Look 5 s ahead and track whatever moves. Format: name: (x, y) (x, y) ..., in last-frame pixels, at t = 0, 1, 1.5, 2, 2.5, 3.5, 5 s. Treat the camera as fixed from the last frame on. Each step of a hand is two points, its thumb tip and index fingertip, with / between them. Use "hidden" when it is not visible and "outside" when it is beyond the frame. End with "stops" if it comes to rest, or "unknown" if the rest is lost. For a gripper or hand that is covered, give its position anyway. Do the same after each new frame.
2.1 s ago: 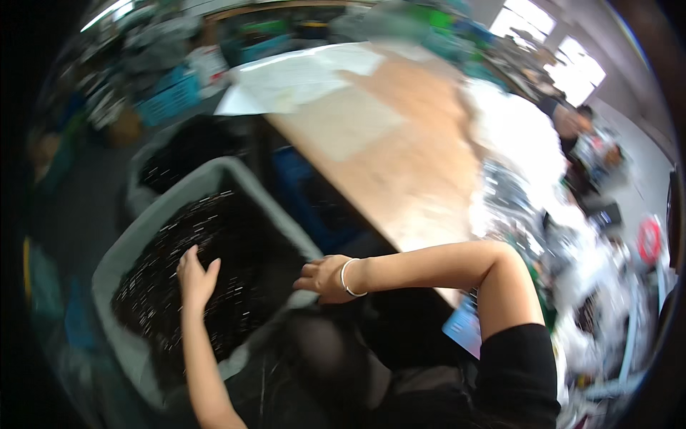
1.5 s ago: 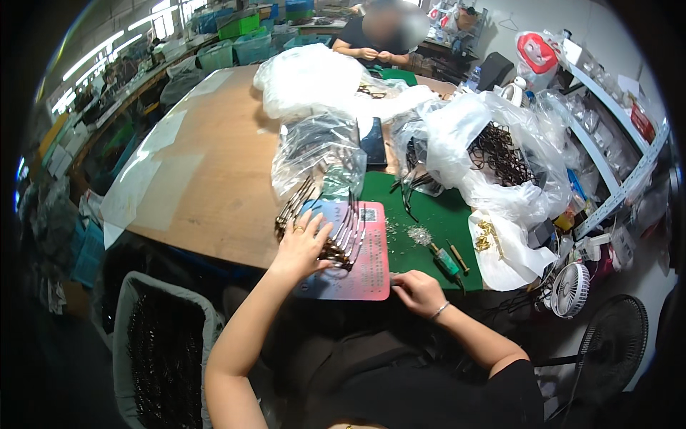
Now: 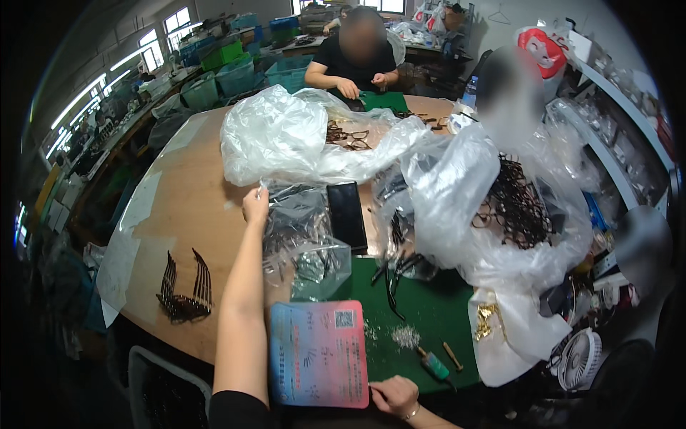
stack of dark eyeglasses: (184, 300) (184, 300) (184, 300) (184, 300) (185, 291) (183, 317) (183, 317)
clear bag of black temple arms: (303, 241) (306, 253) (297, 226) (303, 246) (299, 251) stops
clear bag of dark brown temple arms: (399, 231) (399, 231) (399, 231) (399, 231) (399, 231) (392, 242) (396, 248)
green-handled screwdriver: (434, 365) (434, 365) (432, 364) (429, 363) (427, 363) (432, 363) (449, 356)
left hand: (269, 189)/(266, 191) (249, 164)/(252, 164) (232, 141)/(237, 143) (255, 198)/(249, 197) (206, 302)/(198, 299) (412, 213)/(413, 195) (464, 271)/(483, 243)
right hand: (375, 386)/(375, 383) (361, 377)/(360, 375) (284, 273)/(277, 247) (303, 315)/(292, 298) (424, 366)/(429, 348) (415, 372)/(420, 359) (486, 146)/(486, 162)

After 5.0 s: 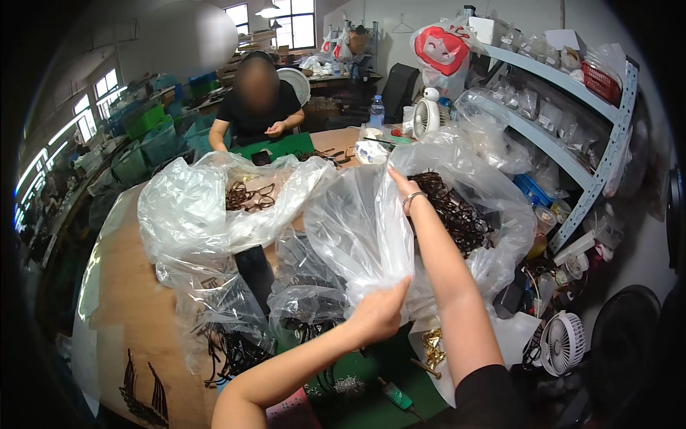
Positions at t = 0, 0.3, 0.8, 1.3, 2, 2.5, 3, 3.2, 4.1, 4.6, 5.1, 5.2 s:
large plastic bag of eyeglass fronts: (429, 214) (433, 222) (455, 231) (425, 221) (416, 265) stops
green-handled screwdriver: (398, 396) (398, 396) (398, 396) (398, 396) (398, 396) (402, 380) (387, 398) (414, 396) (406, 413) (399, 424) (379, 422) (375, 425)
dark temple arm: hidden hidden hidden hidden hidden hidden (247, 389) (249, 386) (334, 421) outside outside outside
left hand: (385, 307)/(397, 272) (373, 313)/(407, 301) (379, 240)/(354, 211) (344, 239)/(365, 240) (342, 352)/(343, 321) (262, 425)/(260, 415) (245, 399)/(244, 389) (243, 399)/(243, 388) (333, 424)/(341, 417) outside outside outside
right hand: (382, 167)/(390, 182) (420, 155)/(415, 156) (534, 254)/(514, 243) (365, 143)/(380, 151) (401, 387)/(406, 371) (394, 388)/(393, 377) (382, 404)/(382, 391) (410, 397)/(409, 388) (426, 350)/(429, 344) (376, 424)/(377, 419) outside/(362, 428) outside

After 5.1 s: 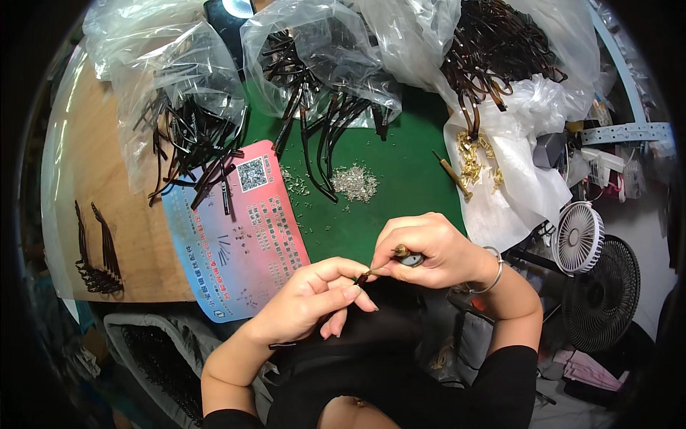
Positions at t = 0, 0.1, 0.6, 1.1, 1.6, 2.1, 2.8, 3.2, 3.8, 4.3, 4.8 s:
green-handled screwdriver: (409, 257) (400, 260) (376, 250) (389, 236) (404, 220) (396, 224) (344, 262) (346, 255) (343, 254) (383, 233) (467, 200)
dark temple arm: (322, 316) (320, 315) (333, 267) (345, 225) (325, 254) (323, 250) (326, 249) (326, 247) (324, 247) (304, 202) (278, 134)
left hand: (354, 283)/(370, 273) (354, 285)/(370, 278) (342, 288)/(359, 265) (341, 234)/(348, 212) (319, 259)/(328, 236) (322, 258)/(327, 236) (326, 251)/(327, 231) (325, 250)/(327, 228) (322, 250)/(326, 229) (326, 136)/(316, 107) (304, 118)/(307, 104)
right hand: (384, 271)/(380, 263) (377, 276)/(374, 267) (348, 278)/(356, 252) (378, 258)/(388, 211) (392, 232)/(382, 208) (396, 236)/(376, 207) (355, 273)/(344, 253) (347, 259)/(337, 250) (343, 261)/(333, 249) (375, 248)/(374, 225) (452, 203)/(455, 199)

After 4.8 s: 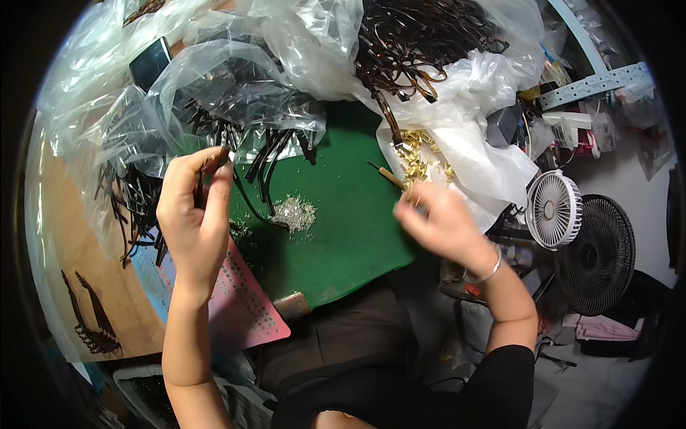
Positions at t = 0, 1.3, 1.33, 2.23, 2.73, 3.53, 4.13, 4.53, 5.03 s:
green-handled screwdriver: (418, 204) hidden hidden (330, 271) (332, 278) (354, 242) (355, 244) (350, 245) (303, 293)
dark temple arm: (199, 191) hidden hidden hidden hidden hidden (273, 299) (274, 296) hidden
dark temple arm: (218, 163) hidden hidden (312, 313) (312, 318) (294, 289) (281, 290) (282, 288) (288, 288)
right hand: (402, 211)/(406, 205) (395, 164)/(407, 163) (392, 163)/(403, 161) (312, 302)/(316, 287) (310, 308)/(320, 288) (346, 257)/(328, 234) (348, 257)/(326, 234) (351, 258)/(325, 236) (316, 300)/(303, 283)

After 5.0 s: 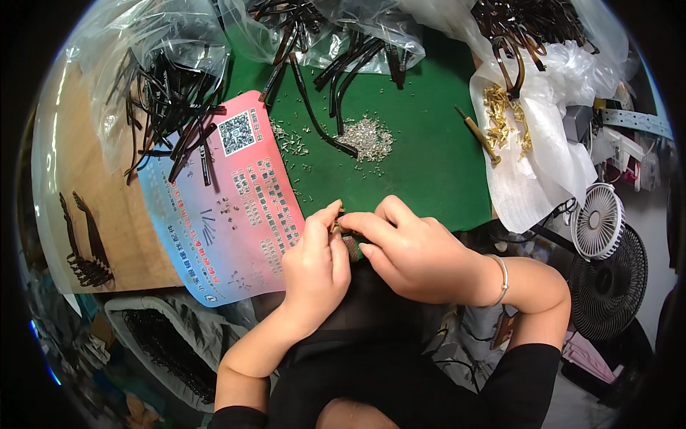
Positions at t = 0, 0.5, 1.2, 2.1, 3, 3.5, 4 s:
green-handled screwdriver: (356, 238) (355, 234) hidden hidden (350, 263) (358, 241) (366, 217)
dark temple arm: hidden hidden (270, 303) (267, 281) (285, 275) (298, 277) (302, 282)
dark temple arm: (333, 230) (333, 222) (308, 284) (243, 192) (224, 244) (244, 252) (272, 278)
dark eyeglass front: hidden hidden hidden (424, 120) (320, 264) (319, 276) (305, 287)
left hand: (333, 229)/(334, 202) (330, 227)/(334, 198) (269, 235)/(288, 193) (259, 214)/(260, 207) (275, 218)/(275, 212) (282, 219)/(282, 212) (288, 235)/(292, 219)
right hand: (370, 250)/(359, 226) (364, 246)/(357, 225) (471, 171)/(476, 167) (463, 124)/(462, 115) (337, 285)/(346, 266) (336, 243)/(326, 191) (361, 232)/(335, 204)

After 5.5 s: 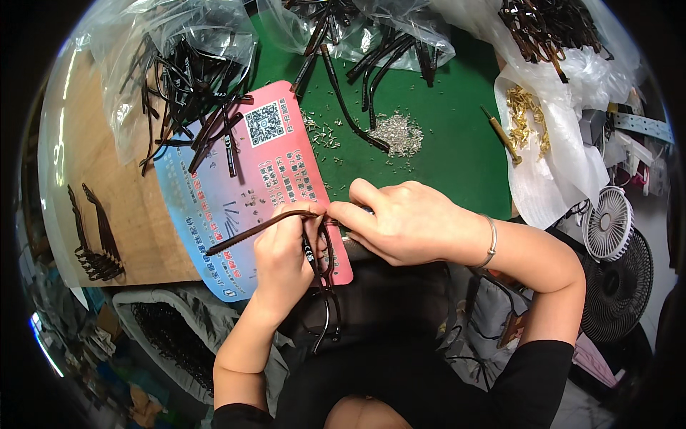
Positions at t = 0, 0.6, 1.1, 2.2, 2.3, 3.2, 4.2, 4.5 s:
green-handled screwdriver: (348, 220) (378, 205) (390, 202) (380, 254) (379, 253) (358, 231) (519, 163) hidden
dark temple arm: (319, 284) (270, 269) (314, 354) (303, 334) (303, 335) hidden hidden hidden
dark temple arm: (263, 226) (238, 170) (245, 181) (210, 136) (211, 135) (189, 211) hidden hidden
dark eyeglass front: (326, 279) (304, 214) (309, 214) (304, 202) (303, 201) (174, 243) (150, 252) (139, 256)
left hand: (315, 213)/(315, 208) (268, 195)/(264, 157) (334, 286)/(333, 279) (326, 265)/(324, 265) (327, 265)/(324, 264) (240, 269)/(234, 262) (226, 155)/(229, 103) (153, 118)/(152, 75)
right hand: (365, 229)/(351, 209) (385, 226)/(365, 186) (387, 217)/(358, 187) (377, 271)/(351, 261) (377, 271)/(351, 260) (371, 247)/(357, 218) (505, 163)/(507, 156) (506, 122)/(513, 126)

